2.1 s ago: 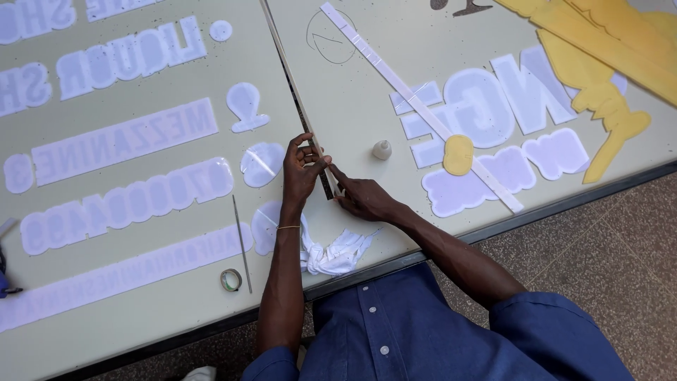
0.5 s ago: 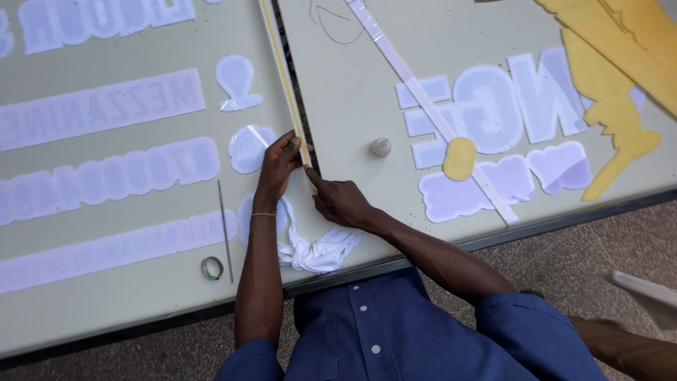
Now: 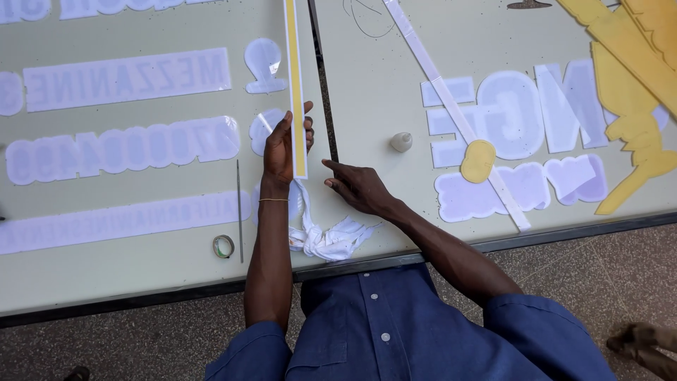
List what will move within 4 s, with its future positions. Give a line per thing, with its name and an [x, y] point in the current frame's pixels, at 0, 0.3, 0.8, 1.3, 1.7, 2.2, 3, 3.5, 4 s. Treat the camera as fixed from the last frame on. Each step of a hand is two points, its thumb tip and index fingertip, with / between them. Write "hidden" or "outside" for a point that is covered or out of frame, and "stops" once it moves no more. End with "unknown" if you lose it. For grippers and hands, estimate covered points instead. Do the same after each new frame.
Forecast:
long white strip with yellow stripe: [295, 85] [288, 85] [286, 78] [292, 79] [295, 91] [294, 84] [288, 68] [306, 78] [321, 87]
left hand: [289, 113]/[309, 105] [283, 113]/[304, 104] [281, 112]/[300, 103] [285, 114]/[303, 113] [288, 115]/[304, 117] [288, 114]/[302, 116] [283, 114]/[294, 97] [298, 118]/[303, 93] [302, 145]/[309, 117]
right hand: [330, 181]/[323, 162] [325, 188]/[319, 176] [339, 178]/[337, 177] [338, 182]/[337, 180] [338, 183]/[337, 180] [342, 183]/[337, 177] [341, 183]/[336, 178] [338, 179]/[334, 175] [369, 167]/[361, 165]

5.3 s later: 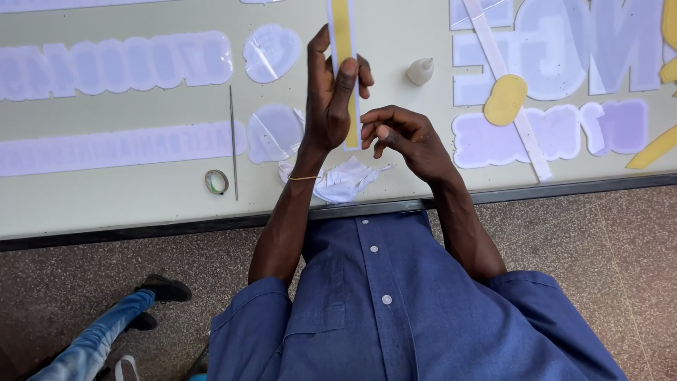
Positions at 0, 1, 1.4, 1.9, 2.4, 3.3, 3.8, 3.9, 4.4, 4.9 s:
long white strip with yellow stripe: [342, 42] [347, 1] outside outside outside outside outside outside outside outside
left hand: [350, 63]/[347, 26] [349, 31]/outside [341, 34]/[331, 11] [332, 41]/[326, 24] [330, 46]/[325, 26] [331, 58]/[325, 31] stops
right hand: [376, 130]/[361, 122] [360, 113]/[354, 87] [353, 99]/[350, 79] [341, 114]/[350, 80] [340, 120]/[348, 83] [340, 130]/[344, 90] stops

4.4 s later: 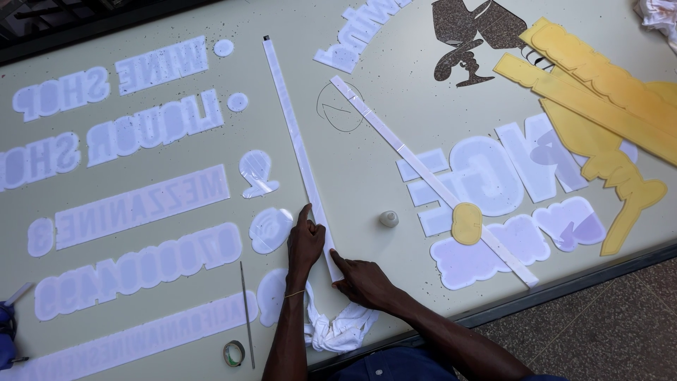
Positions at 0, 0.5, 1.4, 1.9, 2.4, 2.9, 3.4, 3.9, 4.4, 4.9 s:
long white strip with yellow stripe: [300, 152] [301, 154] [300, 154] [299, 155] [300, 153] [302, 156] [300, 159] [301, 188] [318, 208] [318, 208]
left hand: [318, 227]/[310, 207] [318, 227]/[310, 207] [318, 228]/[311, 208] [317, 228]/[310, 208] [317, 228]/[310, 208] [320, 221]/[311, 211] [320, 222]/[313, 213] [318, 245]/[314, 230] [119, 364]/[92, 351] outside
right hand: [336, 285]/[333, 249] [336, 284]/[333, 250] [335, 284]/[333, 250] [335, 284]/[332, 251] [335, 283]/[332, 250] [335, 281]/[332, 258] [338, 275]/[333, 256] [321, 295]/[321, 287] [195, 358]/[196, 343] outside

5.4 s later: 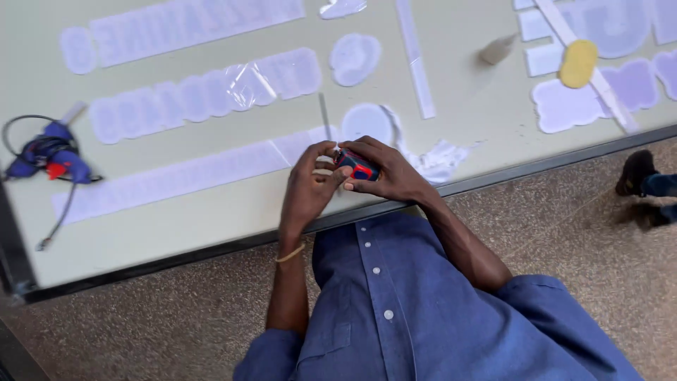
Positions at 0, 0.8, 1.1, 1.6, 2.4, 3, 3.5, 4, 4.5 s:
long white strip with yellow stripe: [414, 55] [414, 55] [414, 55] outside outside outside [410, 12] [405, 8] [409, 18]
red and blue tape measure: [358, 166] [571, 114] [577, 109] [591, 103] [541, 101] [544, 95] [550, 79] [539, 85] [535, 95]
left hand: [350, 169]/[336, 147] [378, 45]/[361, 51] [407, 65]/[397, 56] [422, 90]/[412, 60] [417, 53]/[408, 28] [387, 61]/[387, 42] [403, 56]/[413, 50] [400, 59]/[405, 55] [407, 64]/[411, 58]
right hand: [345, 189]/[340, 145] [549, 130]/[556, 106] [551, 118]/[567, 86] [564, 110]/[583, 78] [520, 109]/[526, 77] [527, 110]/[522, 77] [531, 93]/[533, 59] [515, 96]/[526, 64] [511, 103]/[524, 74]

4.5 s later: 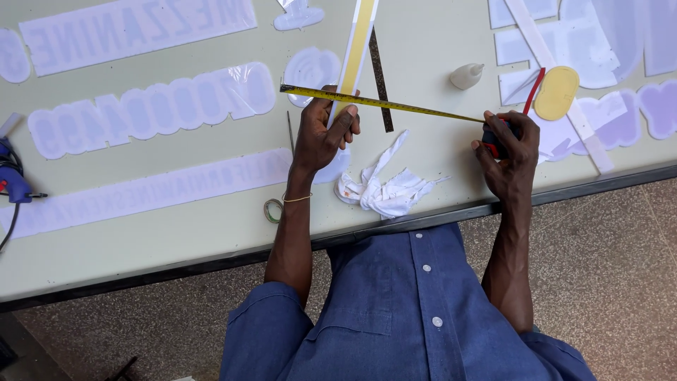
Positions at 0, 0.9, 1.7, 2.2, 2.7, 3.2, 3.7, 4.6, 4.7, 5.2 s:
long white strip with yellow stripe: [355, 55] [353, 56] [350, 66] [350, 70] [350, 53] [350, 64] [347, 68] [358, 63] stops

